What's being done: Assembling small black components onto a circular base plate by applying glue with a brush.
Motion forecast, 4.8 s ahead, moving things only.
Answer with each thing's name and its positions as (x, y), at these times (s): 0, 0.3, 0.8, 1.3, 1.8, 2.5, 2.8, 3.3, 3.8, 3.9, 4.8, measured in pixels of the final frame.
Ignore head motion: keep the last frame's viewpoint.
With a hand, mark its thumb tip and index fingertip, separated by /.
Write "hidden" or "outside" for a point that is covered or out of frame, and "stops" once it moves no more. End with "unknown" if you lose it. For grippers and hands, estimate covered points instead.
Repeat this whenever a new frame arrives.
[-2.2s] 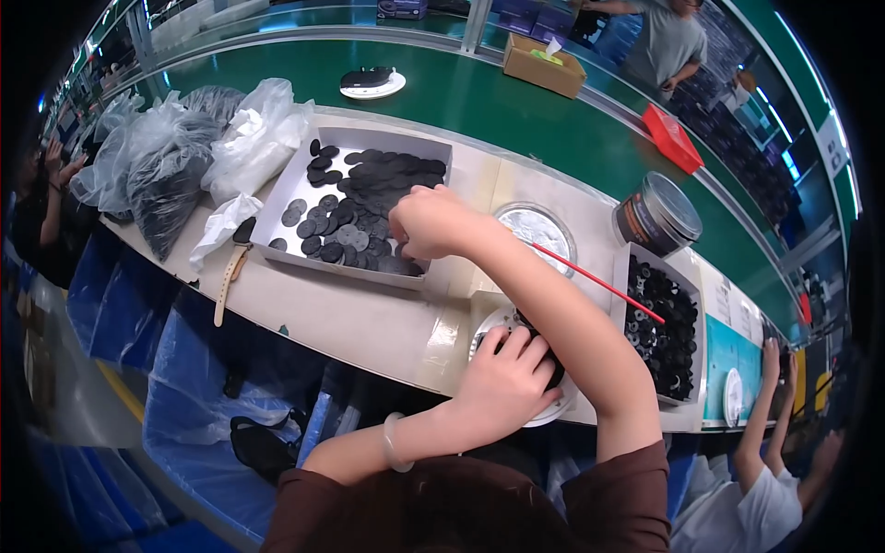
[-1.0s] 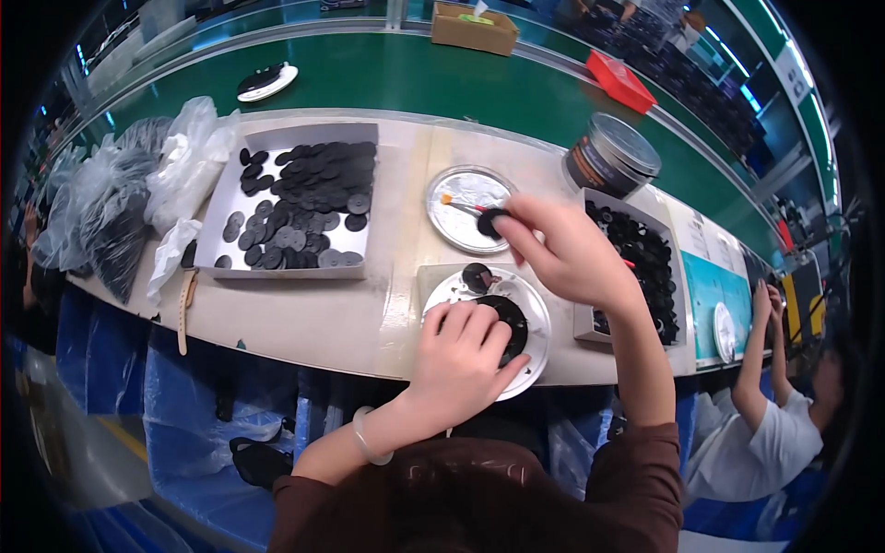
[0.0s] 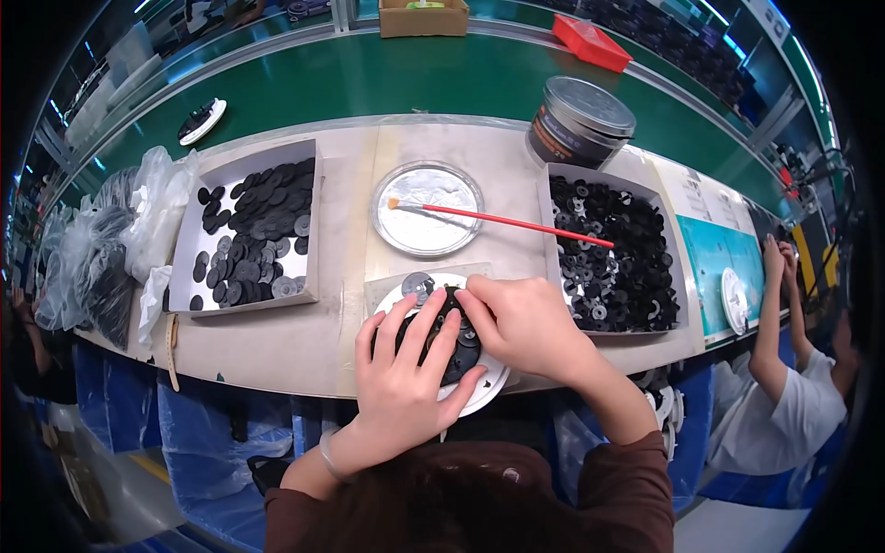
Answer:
small black gear: hidden hidden hidden hidden (613, 241) (618, 219) (576, 254) (479, 327) (476, 321) (475, 321) (473, 331)
right hand: (464, 299)/(478, 307) (463, 300)/(479, 306) (490, 288)/(503, 295) (667, 237)/(668, 247) (613, 251)/(619, 238) (632, 220)/(622, 213) (515, 312)/(498, 298) (488, 321)/(489, 314) (482, 311)/(479, 309) (481, 311)/(478, 309) (586, 283)/(586, 273)

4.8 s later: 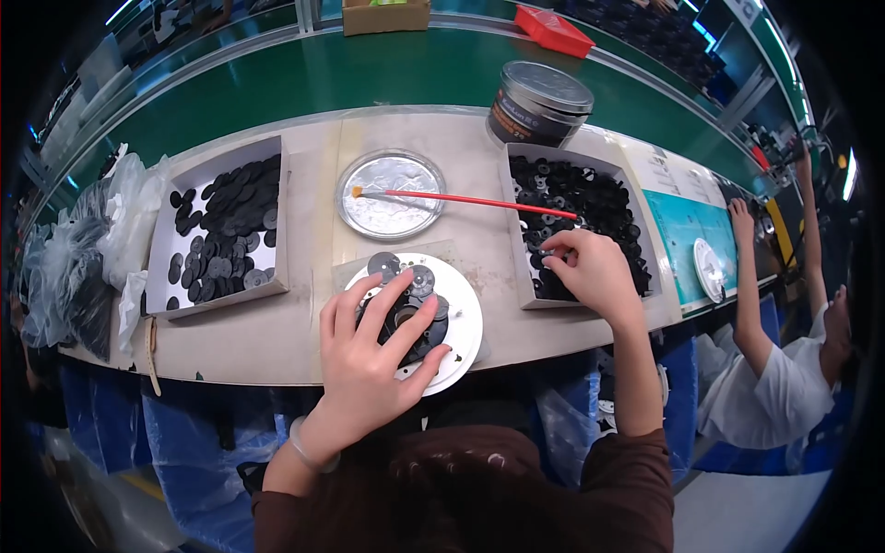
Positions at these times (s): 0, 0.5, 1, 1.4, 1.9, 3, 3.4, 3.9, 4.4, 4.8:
red-handled brush: (466, 199) (466, 199) (466, 199) (466, 199) (466, 199) (466, 199) (466, 199) (469, 167) (426, 118) (492, 127)
small black gear: hidden hidden hidden (549, 222) (527, 224) (425, 289) stops
right hand: (553, 257)/(553, 249) (529, 237)/(527, 218) (540, 222)/(542, 211) (553, 229)/(547, 216) (533, 239)/(532, 229) (435, 291)/(462, 301) (542, 213)/(547, 194) (532, 168)/(534, 153) (386, 142)/(387, 145) (458, 130)/(450, 146)

